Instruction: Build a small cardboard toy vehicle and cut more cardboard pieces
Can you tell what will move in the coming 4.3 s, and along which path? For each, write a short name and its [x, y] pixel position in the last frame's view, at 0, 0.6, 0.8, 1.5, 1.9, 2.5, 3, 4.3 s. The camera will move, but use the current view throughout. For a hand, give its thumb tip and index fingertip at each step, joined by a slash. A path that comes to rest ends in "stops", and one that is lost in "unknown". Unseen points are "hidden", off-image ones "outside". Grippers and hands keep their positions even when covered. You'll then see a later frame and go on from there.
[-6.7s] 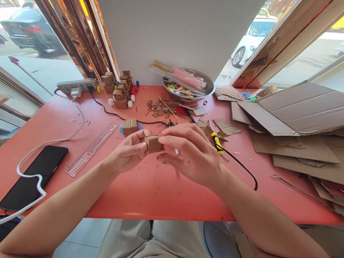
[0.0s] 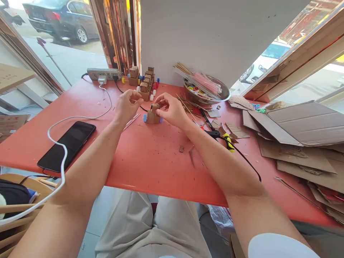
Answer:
left hand: [142, 98]/[139, 99] [149, 112]/[150, 104] [151, 114]/[151, 107] [155, 115]/[152, 108] [155, 113]/[152, 107] [151, 110]/[153, 107] [150, 112]/[152, 108] [153, 110]/[154, 107]

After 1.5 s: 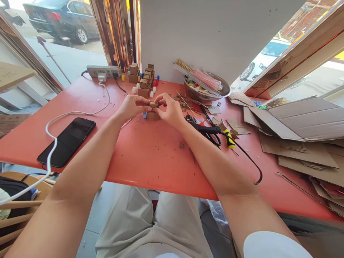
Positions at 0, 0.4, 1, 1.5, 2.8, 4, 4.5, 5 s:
small cardboard box: [154, 105] [154, 105] [154, 105] [154, 105] [154, 103] [153, 103] [155, 94] [156, 94]
left hand: [155, 111]/[152, 104] [155, 109]/[152, 104] [151, 107]/[153, 103] [150, 109]/[152, 105] [153, 106]/[154, 104] [150, 105]/[152, 101] [151, 96]/[154, 91] [154, 98]/[155, 90]
right hand: [151, 109]/[152, 105] [152, 109]/[152, 105] [152, 109]/[152, 105] [152, 109]/[153, 105] [151, 108]/[150, 105] [152, 105]/[154, 100] [152, 98]/[159, 97] [155, 96]/[160, 96]

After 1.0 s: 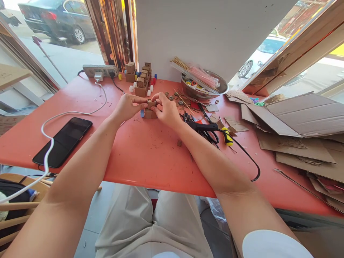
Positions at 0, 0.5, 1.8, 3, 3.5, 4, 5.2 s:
small cardboard box: [151, 104] [151, 104] [152, 102] [151, 102] [152, 93] [153, 92] [149, 92]
left hand: [148, 106]/[150, 102] [147, 108]/[149, 104] [150, 105]/[152, 103] [148, 104]/[150, 100] [148, 94]/[151, 90] [151, 96]/[152, 88] [147, 98]/[146, 84]
right hand: [149, 108]/[149, 104] [149, 108]/[150, 104] [149, 107]/[147, 104] [149, 103]/[152, 99] [149, 96]/[156, 95] [151, 95]/[157, 95] [146, 96]/[151, 93]

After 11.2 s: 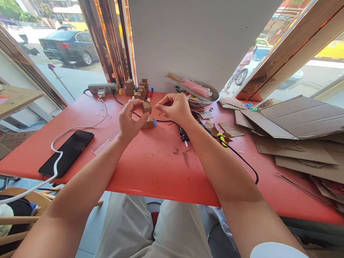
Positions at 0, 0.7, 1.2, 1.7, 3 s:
small cardboard box: [146, 107] [147, 107] [145, 106] [142, 105] [131, 102]
left hand: [147, 113]/[143, 104] [148, 113]/[143, 105] [146, 111]/[142, 104] [143, 110]/[138, 105] [133, 100]/[130, 102]
right hand: [150, 106]/[156, 108] [150, 102]/[156, 104] [148, 113]/[147, 113] [191, 67]/[192, 87] [194, 88]/[200, 95]

